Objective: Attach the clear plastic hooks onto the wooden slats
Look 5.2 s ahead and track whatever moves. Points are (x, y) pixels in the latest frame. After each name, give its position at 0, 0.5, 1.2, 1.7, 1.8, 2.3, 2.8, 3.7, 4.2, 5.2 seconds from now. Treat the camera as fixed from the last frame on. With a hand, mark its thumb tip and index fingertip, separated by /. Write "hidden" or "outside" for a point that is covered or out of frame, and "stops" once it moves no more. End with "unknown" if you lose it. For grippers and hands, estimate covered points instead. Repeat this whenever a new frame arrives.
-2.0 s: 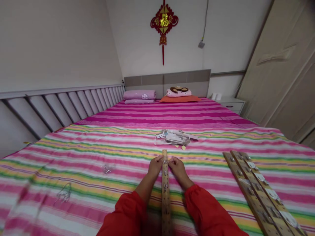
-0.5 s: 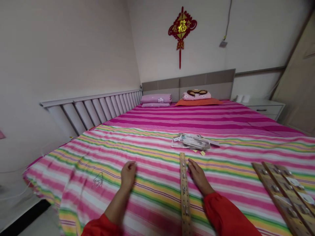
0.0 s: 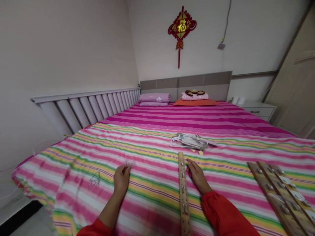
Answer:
clear plastic adhesive hook: (129, 165) (143, 177) (172, 200) (188, 202) (188, 203) (185, 188) (183, 155) (181, 153) stops
left hand: (129, 167)/(129, 166) (142, 177)/(140, 176) (171, 195)/(168, 193) (179, 199)/(177, 198) (179, 197)/(176, 194) (186, 190)/(181, 186) (182, 155)/(180, 154) (180, 153)/(179, 153) stops

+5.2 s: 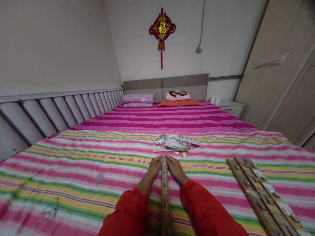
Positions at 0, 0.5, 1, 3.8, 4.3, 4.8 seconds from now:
left hand: (163, 159)/(164, 156) (157, 165)/(155, 161) (146, 189)/(147, 185) outside unknown

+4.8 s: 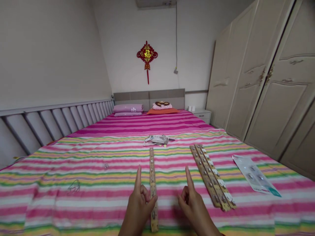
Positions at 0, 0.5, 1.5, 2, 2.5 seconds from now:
wooden slat with clear hooks: (153, 182) (153, 182) (152, 179) (149, 180) (129, 170)
clear plastic adhesive hook: (152, 149) (152, 149) (151, 150) (148, 151) (124, 141)
left hand: (155, 192)/(137, 168) (147, 196)/(138, 182) (155, 205)/(153, 198) (146, 203)/(147, 198) (128, 177)/(131, 184)
right hand: (180, 192)/(187, 169) (165, 217)/(165, 211) (158, 205)/(149, 211) (152, 206)/(142, 211) (132, 180)/(133, 194)

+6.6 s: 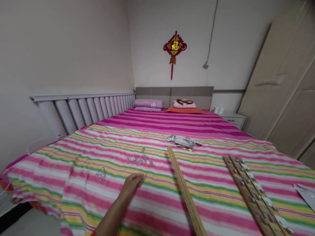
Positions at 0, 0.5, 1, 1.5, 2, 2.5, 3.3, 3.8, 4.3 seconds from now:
wooden slat with clear hooks: hidden hidden hidden (237, 202) (182, 194) (162, 179) stops
wooden slat with clear hooks: (242, 190) (242, 190) (242, 190) (242, 190) (242, 190) (242, 190) (239, 192) (234, 189) (192, 166)
left hand: (144, 176)/(144, 178) (149, 174)/(150, 170) (180, 188)/(181, 187) (180, 189)/(180, 187) (189, 191)/(183, 184) (165, 180)/(162, 173) (168, 179)/(162, 173) (230, 198)/(223, 196) (196, 176)/(192, 175)

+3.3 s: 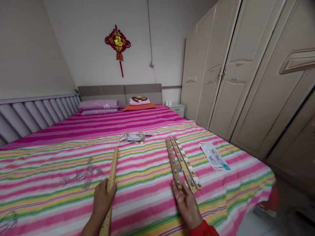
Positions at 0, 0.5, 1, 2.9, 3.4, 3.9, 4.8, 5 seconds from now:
wooden slat with clear hooks: (111, 184) (113, 173) stops
wooden slat with clear hooks: (173, 164) (169, 163) (137, 159) hidden hidden (116, 186) (118, 180) (118, 180)
left hand: (115, 182)/(110, 178) (160, 173)/(160, 173) (135, 167)/(136, 167) (73, 150)/(83, 151) (82, 154)/(86, 159) (108, 179)/(112, 174) (119, 185)/(121, 176) (119, 185)/(121, 176)
right hand: (180, 181)/(180, 181) (171, 181)/(170, 181) (137, 183)/(136, 179) unknown

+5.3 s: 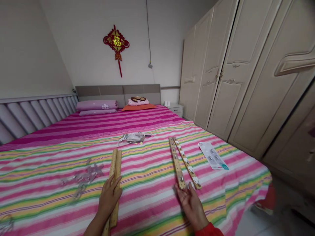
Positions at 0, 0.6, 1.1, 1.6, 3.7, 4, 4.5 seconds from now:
wooden slat with clear hooks: (176, 164) (158, 165) (103, 165) (91, 170) (119, 188) (123, 183) (124, 181)
left hand: (118, 187)/(120, 177) (120, 185)/(120, 179) (103, 180)/(110, 180) (85, 169)/(92, 171) (123, 196)/(128, 190) stops
right hand: (186, 180)/(184, 186) (165, 184)/(164, 181) (107, 188)/(110, 180) (97, 191)/(104, 183) (126, 215)/(120, 231) (173, 201)/(170, 206) (201, 180)/(198, 186)

